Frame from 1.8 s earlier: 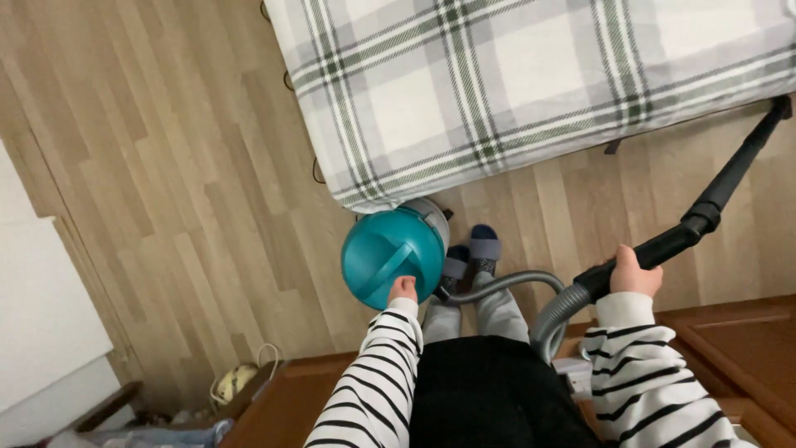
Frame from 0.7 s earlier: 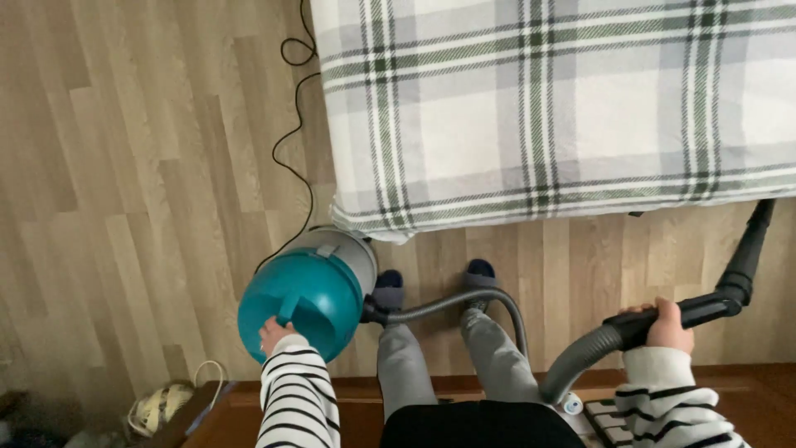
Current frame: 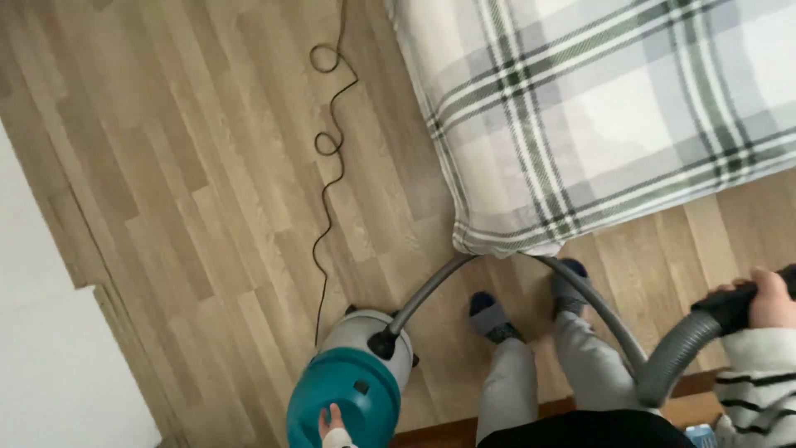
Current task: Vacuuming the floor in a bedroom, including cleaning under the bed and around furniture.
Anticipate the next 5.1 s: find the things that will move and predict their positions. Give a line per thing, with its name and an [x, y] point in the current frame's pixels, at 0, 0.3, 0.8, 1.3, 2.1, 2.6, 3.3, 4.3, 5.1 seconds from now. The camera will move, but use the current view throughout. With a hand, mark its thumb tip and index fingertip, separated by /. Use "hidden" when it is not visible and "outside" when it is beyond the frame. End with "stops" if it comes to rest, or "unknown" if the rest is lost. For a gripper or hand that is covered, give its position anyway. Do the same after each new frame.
teal and grey vacuum canister: [351, 386] [364, 352] hidden hidden hidden hidden hidden hidden hidden
black vacuum wand with grey hose: [744, 301] [793, 261] [768, 284] [697, 351] outside outside outside outside outside
left hand: [332, 397]/[321, 407] [394, 310]/[395, 304] [518, 274]/[526, 272] [557, 383]/[555, 378] [599, 412]/[596, 407] [556, 424]/[555, 424] [582, 412]/[578, 409] [565, 441]/[564, 442] [556, 384]/[556, 385]
right hand: [754, 269]/[752, 284] [687, 298]/[692, 308] [656, 326]/[655, 334] [578, 402]/[585, 399] [731, 409]/[733, 410] outside outside outside outside

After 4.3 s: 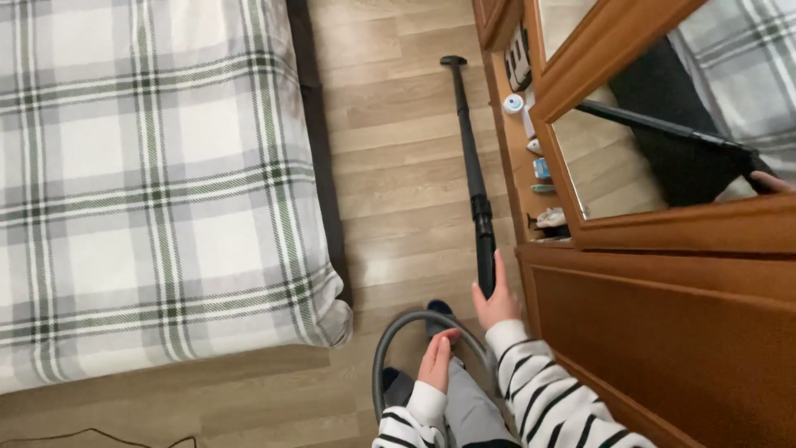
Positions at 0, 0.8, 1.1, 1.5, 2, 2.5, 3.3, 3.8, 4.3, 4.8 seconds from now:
black vacuum wand with grey hose: [476, 187] [474, 21] [470, 40] [474, 137] [489, 251] [504, 227] [550, 304] [457, 296] [398, 345] [408, 339]
left hand: [444, 339]/[457, 333] [404, 329]/[417, 321] [400, 330]/[412, 322] [407, 348]/[420, 340] [438, 377]/[451, 370] [416, 392]/[429, 384] [502, 385]/[511, 378] [443, 388]/[424, 381] outside [380, 409]/[366, 395]
right hand: [476, 285]/[499, 251] [475, 82]/[499, 56] [470, 109]/[495, 81] [471, 223]/[497, 192] [478, 355]/[508, 324] [494, 316]/[523, 284] [552, 421]/[577, 382] outside/[443, 411] [389, 393]/[393, 369] [375, 415]/[392, 384]

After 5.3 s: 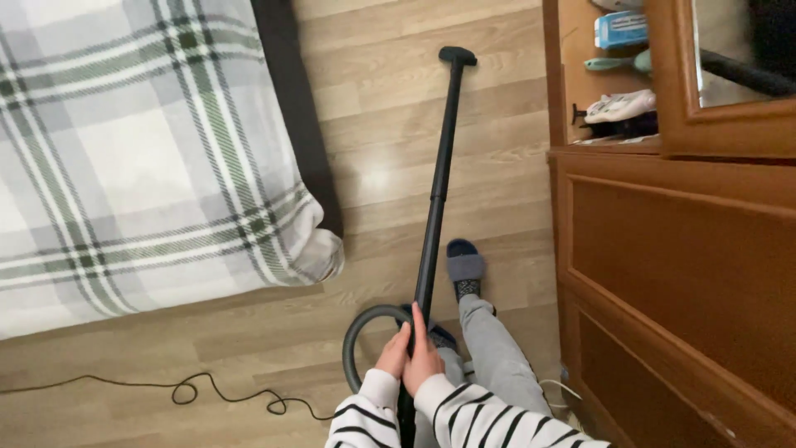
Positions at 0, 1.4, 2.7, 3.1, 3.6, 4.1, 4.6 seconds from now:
black vacuum wand with grey hose: [430, 246] [497, 283] [356, 250] [330, 167] [381, 226] [382, 223] [407, 388]
left hand: [407, 322]/[417, 328] [435, 407]/[446, 416] [393, 372]/[413, 364] [427, 364]/[431, 346] [456, 410]/[456, 392] [457, 397]/[447, 374] outside
right hand: [402, 344]/[415, 305] [448, 363]/[472, 319] [390, 369]/[399, 327] [361, 264]/[370, 229] [407, 336]/[421, 292] [405, 332]/[422, 297] outside

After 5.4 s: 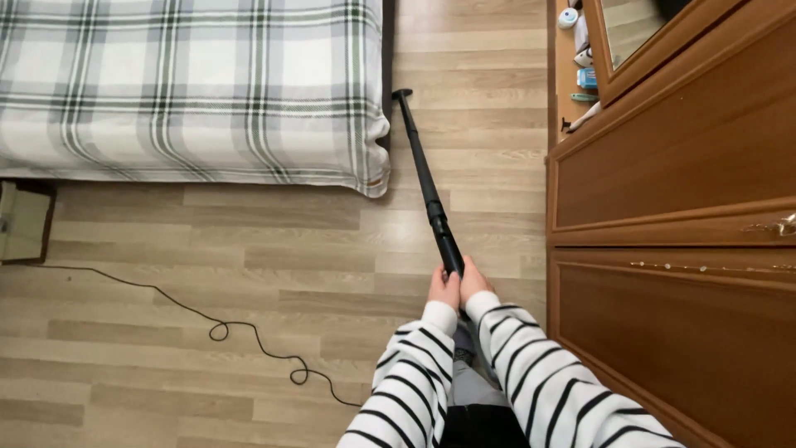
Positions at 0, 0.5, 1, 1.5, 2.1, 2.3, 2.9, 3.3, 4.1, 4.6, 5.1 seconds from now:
black vacuum wand with grey hose: [430, 197] [449, 215] [451, 213] [420, 176] [390, 150] [390, 162] [399, 268] [400, 325] [417, 231] [435, 294] [450, 352]
left hand: [456, 271]/[447, 264] [479, 277]/[468, 276] [476, 263]/[466, 266] [444, 232]/[434, 238] [407, 208]/[399, 213] [411, 226]/[399, 224] [420, 319]/[405, 314] [422, 378]/[405, 363] [417, 273]/[407, 258] [433, 344]/[421, 325] [445, 401]/[434, 376]
right hand: [456, 249]/[458, 268] [492, 277]/[488, 285] [487, 307]/[490, 288] [432, 263]/[443, 249] [381, 228]/[396, 217] [384, 246]/[395, 237] [393, 378]/[407, 360] outside/[404, 441] [401, 326]/[411, 317] [416, 416]/[423, 401] outside

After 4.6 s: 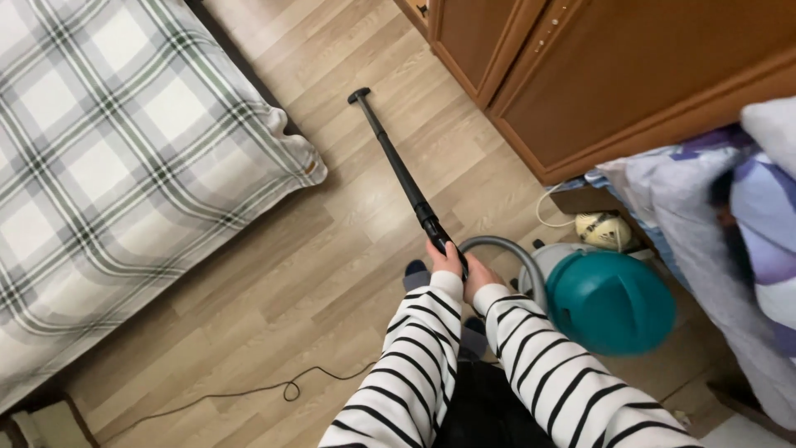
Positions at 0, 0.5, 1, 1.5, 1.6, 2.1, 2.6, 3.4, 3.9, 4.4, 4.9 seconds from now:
black vacuum wand with grey hose: [413, 194] [460, 227] [444, 141] [446, 146] [450, 163] [474, 275] [498, 289] [462, 204] [466, 303] [470, 358] [395, 294]
left hand: [448, 241]/[430, 237] [491, 272]/[469, 264] [465, 195]/[449, 189] [468, 203]/[450, 197] [471, 218]/[453, 211] [495, 313]/[476, 302] [517, 337]/[495, 321] [484, 254]/[466, 244] [499, 332]/[478, 321] [507, 389]/[487, 378] [433, 320]/[417, 315]
right hand: [464, 282]/[462, 271] [514, 330]/[510, 310] [469, 218]/[471, 215] [464, 232]/[469, 220] [469, 248]/[474, 234] [501, 385]/[503, 357] [522, 407]/[525, 390] [475, 308]/[481, 293] [505, 412]/[506, 388] outside/[521, 443] [438, 382]/[440, 362]

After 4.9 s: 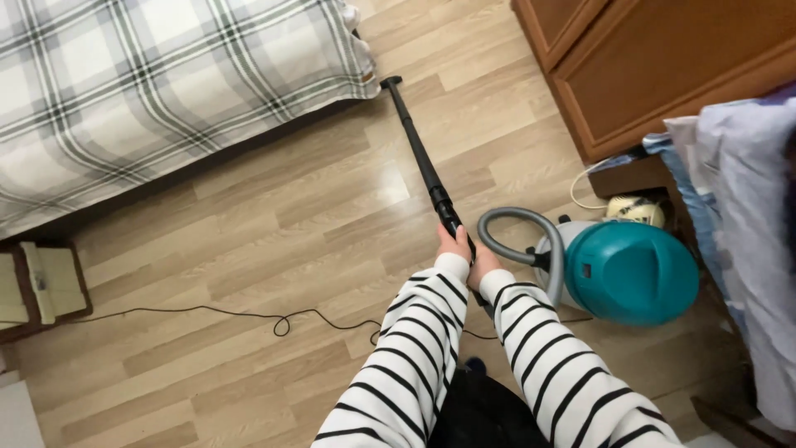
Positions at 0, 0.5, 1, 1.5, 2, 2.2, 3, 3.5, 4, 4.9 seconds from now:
black vacuum wand with grey hose: [433, 184] [437, 213] [443, 268] [402, 212] [442, 231] [488, 260] [559, 230] [553, 171] [483, 174] [322, 292]
left hand: [459, 226]/[442, 223] [469, 253]/[449, 249] [480, 299]/[461, 296] [438, 244]/[420, 243] [476, 269]/[458, 266] [518, 303]/[497, 294] [565, 279]/[540, 263] [560, 220]/[537, 210] [506, 219]/[485, 216] [372, 295]/[365, 301]
right hand: [459, 266]/[463, 254] [472, 305]/[478, 285] [491, 363]/[491, 346] [441, 289]/[444, 278] [488, 318]/[489, 314] [533, 365]/[533, 355] [547, 335]/[552, 320] [532, 267]/[539, 258] [501, 274]/[506, 260] [386, 352]/[389, 326]

